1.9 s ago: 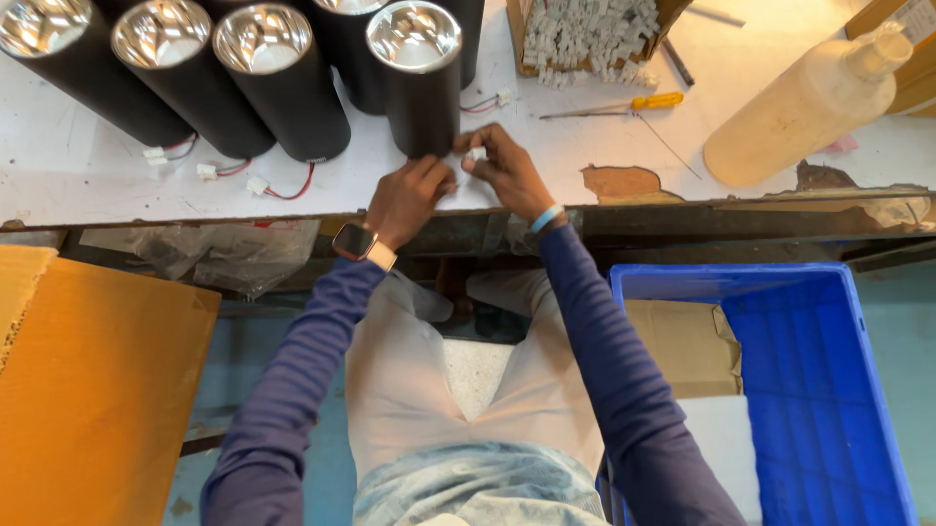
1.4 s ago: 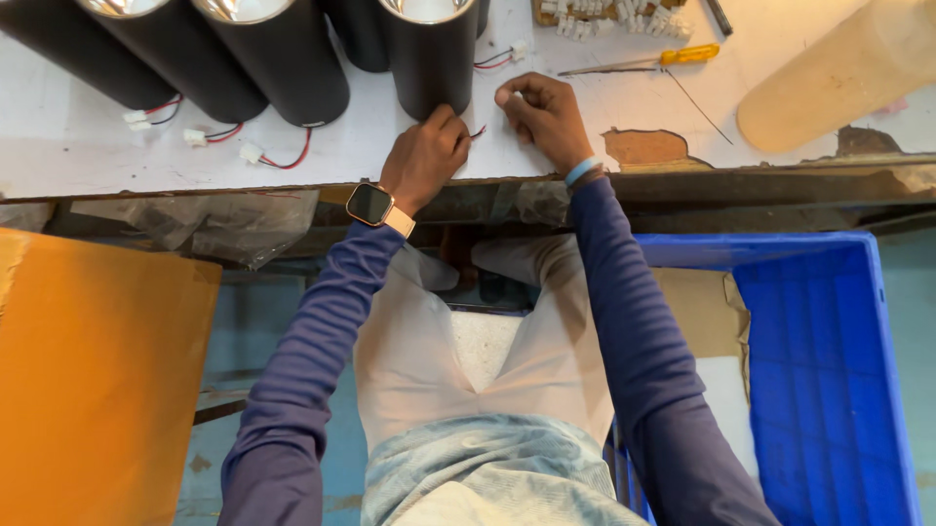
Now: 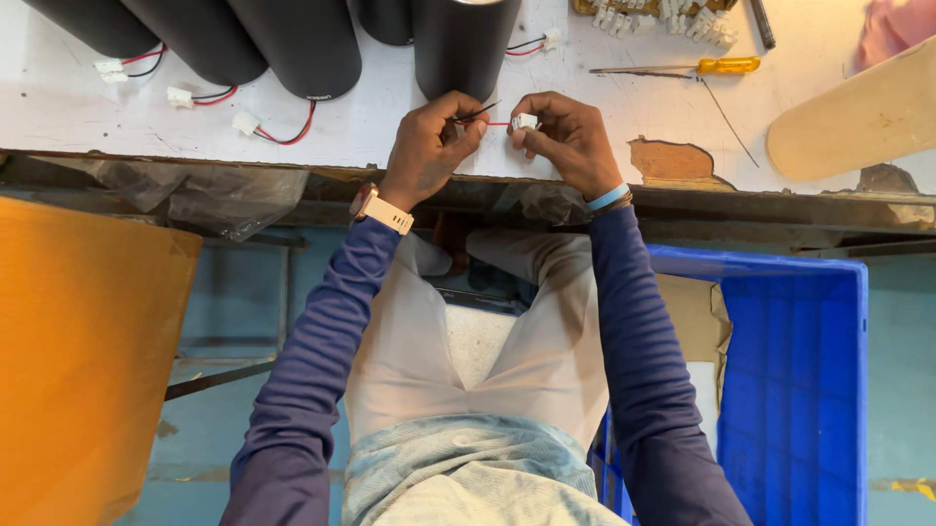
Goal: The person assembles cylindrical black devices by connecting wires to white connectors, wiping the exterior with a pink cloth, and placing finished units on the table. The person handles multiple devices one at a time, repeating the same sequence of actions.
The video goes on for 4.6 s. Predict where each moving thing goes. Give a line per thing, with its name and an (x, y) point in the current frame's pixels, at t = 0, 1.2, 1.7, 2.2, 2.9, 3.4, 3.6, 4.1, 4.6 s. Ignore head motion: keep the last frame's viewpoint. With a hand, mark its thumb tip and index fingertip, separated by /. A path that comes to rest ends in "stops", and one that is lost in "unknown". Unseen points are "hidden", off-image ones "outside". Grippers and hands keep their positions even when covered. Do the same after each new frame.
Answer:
black cylindrical device: (464, 47) (464, 47) (464, 47) (464, 47) (464, 47) (464, 47) (451, 20) (412, 12) outside
left hand: (483, 126)/(479, 119) (490, 138)/(489, 137) (487, 137)/(488, 137) (490, 140)/(489, 139) (489, 145)/(488, 141) (496, 132)/(492, 96) (510, 124)/(503, 67) (465, 81)/(433, 113) (362, 49)/(352, 75)
right hand: (516, 136)/(513, 117) (509, 139)/(507, 123) (514, 135)/(506, 121) (509, 138)/(504, 125) (507, 143)/(504, 129) (535, 101)/(528, 90) (544, 94)/(535, 88) stops

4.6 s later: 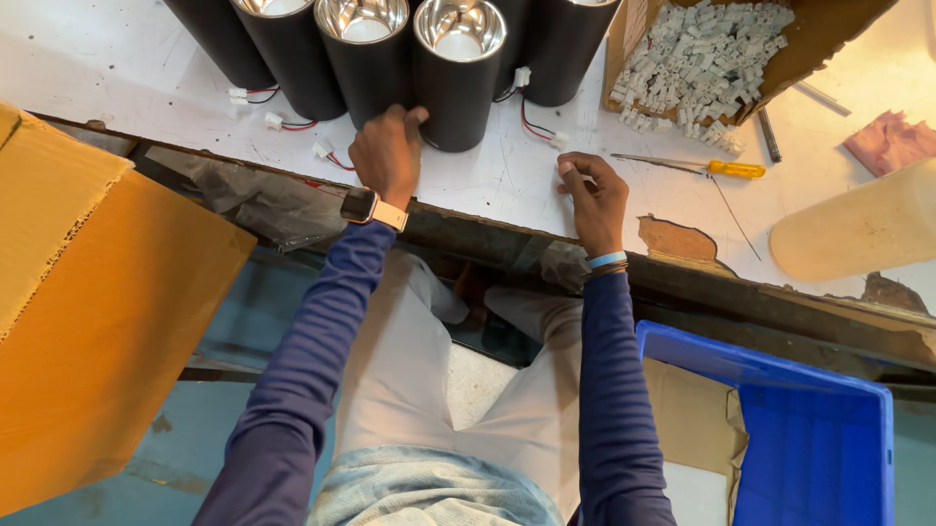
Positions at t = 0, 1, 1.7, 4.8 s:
left hand: (421, 108)/(410, 126) (451, 119)/(442, 133) (482, 142)/(477, 144) (542, 137)/(532, 142)
right hand: (564, 164)/(560, 161) (578, 167)/(572, 165) (574, 164)/(572, 162) (641, 115)/(676, 103)

